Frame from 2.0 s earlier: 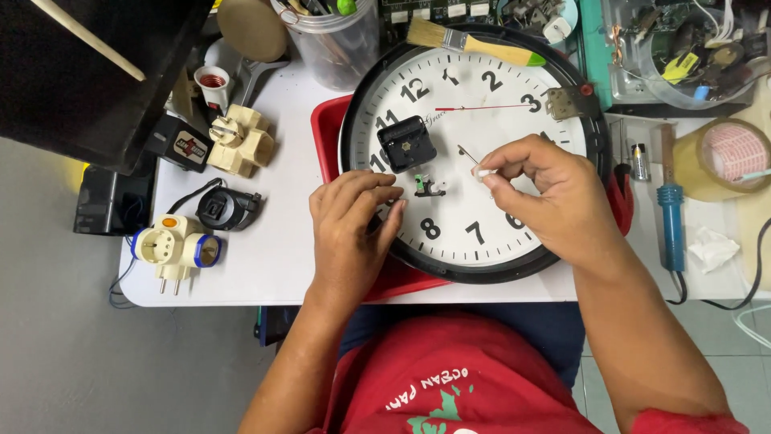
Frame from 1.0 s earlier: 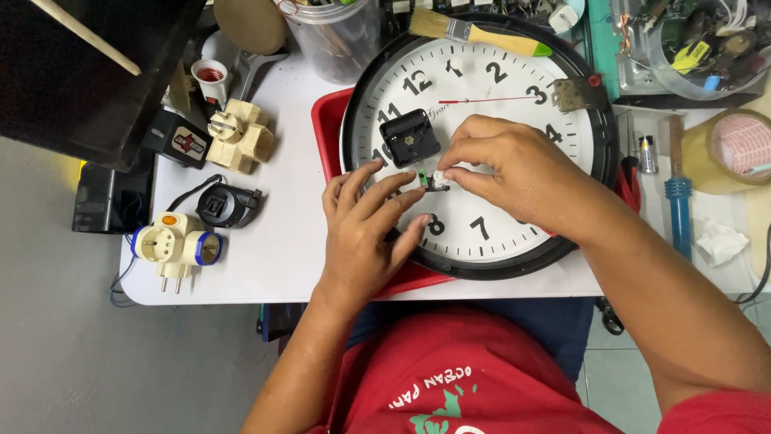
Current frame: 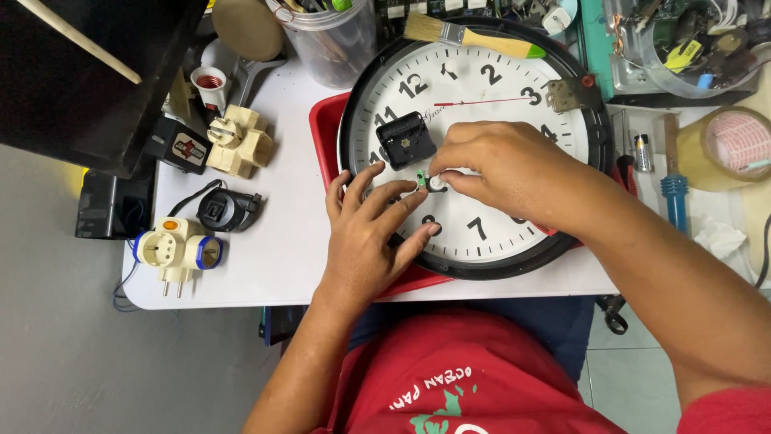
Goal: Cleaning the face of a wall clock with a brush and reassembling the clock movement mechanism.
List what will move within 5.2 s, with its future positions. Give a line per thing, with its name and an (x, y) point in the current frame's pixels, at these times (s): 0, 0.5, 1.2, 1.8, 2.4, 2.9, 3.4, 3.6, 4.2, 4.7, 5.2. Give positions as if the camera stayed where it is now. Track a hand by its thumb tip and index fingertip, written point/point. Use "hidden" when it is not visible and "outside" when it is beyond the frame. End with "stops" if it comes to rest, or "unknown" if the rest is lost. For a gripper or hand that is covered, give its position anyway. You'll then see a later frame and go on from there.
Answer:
right hand: (448, 172)/(435, 172) (448, 178)/(433, 171) (449, 180)/(439, 175) (447, 181)/(439, 177) (458, 188)/(447, 171) (458, 179)/(442, 165) (458, 182)/(446, 171) (461, 186)/(449, 174) (462, 188)/(453, 176) (461, 183)/(442, 164) (462, 185)/(449, 173)

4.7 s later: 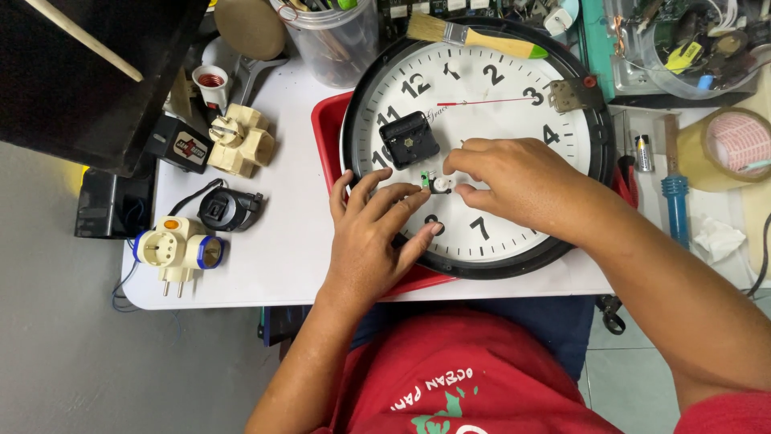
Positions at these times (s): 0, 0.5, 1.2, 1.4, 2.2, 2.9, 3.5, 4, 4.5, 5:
left hand: (439, 224)/(428, 195) (439, 225)/(428, 195) (410, 208)/(408, 192) (406, 206)/(406, 191) (409, 205)/(407, 193) (411, 203)/(405, 193) (409, 201)/(402, 201) (407, 202)/(403, 201) (419, 198)/(411, 195) (428, 194)/(415, 188)
right hand: (464, 183)/(445, 163) (465, 184)/(451, 172) (467, 197)/(456, 176) (462, 194)/(451, 177) (449, 191)/(444, 180) (471, 189)/(465, 176) (537, 201)/(537, 202) (603, 259)/(602, 245) (555, 402)/(546, 387) (503, 245)/(508, 232)

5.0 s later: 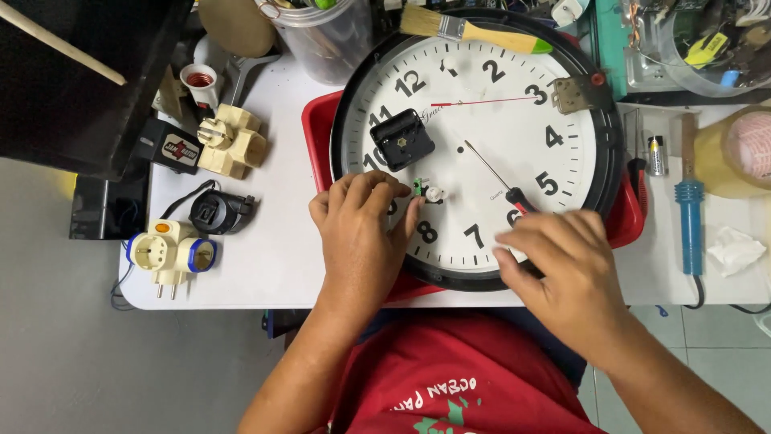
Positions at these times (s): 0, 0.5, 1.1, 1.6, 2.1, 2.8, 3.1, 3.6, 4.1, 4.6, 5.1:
small white plastic gear: (434, 193) (433, 197) (435, 199) (436, 207) (433, 207) (433, 209) hidden hidden hidden hidden hidden
copper coil and circuit board assembly: (423, 192) (424, 191) (424, 193) (424, 197) (424, 198) (427, 198) (423, 192) (422, 189) (422, 193) (421, 193) (464, 161)
left hand: (419, 199)/(405, 194) (420, 200)/(408, 195) (419, 207)/(410, 200) (420, 213)/(410, 202) (418, 211)/(410, 200) (413, 211)/(408, 204) (408, 210)/(406, 205) (405, 207)/(403, 209) (396, 213)/(402, 215) (396, 212)/(402, 215) (401, 194)/(370, 159)
right hand: (495, 255)/(501, 242) (445, 202)/(443, 188) (441, 207)/(440, 197) (442, 209)/(437, 199) (441, 209)/(438, 195) (440, 210)/(441, 198) (438, 191)/(440, 188) (438, 185)/(440, 187) (444, 184)/(441, 189) (441, 186)/(440, 185) (482, 157)/(483, 157)

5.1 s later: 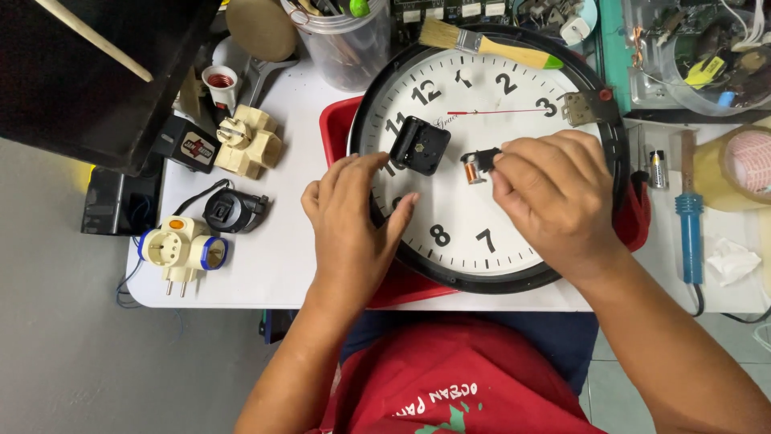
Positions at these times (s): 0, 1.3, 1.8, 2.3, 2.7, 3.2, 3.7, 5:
copper coil and circuit board assembly: (479, 164) (433, 151) (418, 157) (412, 157) stops
left hand: (414, 196)/(386, 161) (425, 188)/(413, 125) (427, 191)/(411, 132) stops
right hand: (496, 161)/(498, 162) (452, 142)/(454, 143) (435, 151)/(436, 145) (430, 152)/(430, 146) (429, 147)/(430, 146) (427, 147)/(433, 152) (425, 141)/(432, 149) (422, 153)/(441, 159)

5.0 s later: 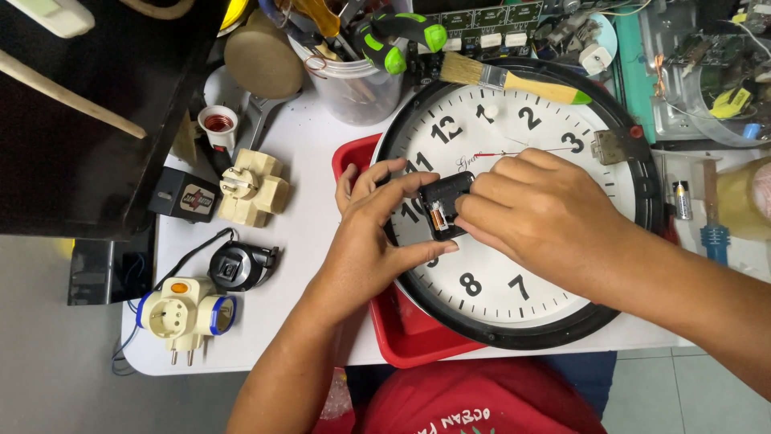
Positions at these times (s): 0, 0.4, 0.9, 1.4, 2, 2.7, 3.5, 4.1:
right hand: (456, 208)/(478, 216) (508, 181)/(504, 163) (494, 206)/(480, 165) (477, 211)/(469, 169) (496, 219)/(488, 175) (477, 227)/(458, 210) (490, 234)/(500, 166) (499, 219)/(475, 187)

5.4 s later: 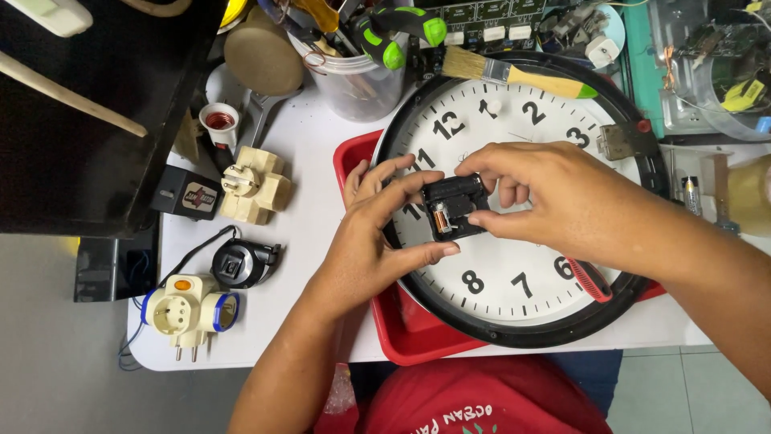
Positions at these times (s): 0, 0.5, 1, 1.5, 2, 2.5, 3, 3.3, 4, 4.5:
right hand: (473, 225)/(459, 180) (474, 224)/(459, 182) (479, 224)/(459, 181) (457, 212)/(456, 209) (458, 200)/(457, 198) (511, 230)/(479, 223) (504, 231)/(463, 225) stops

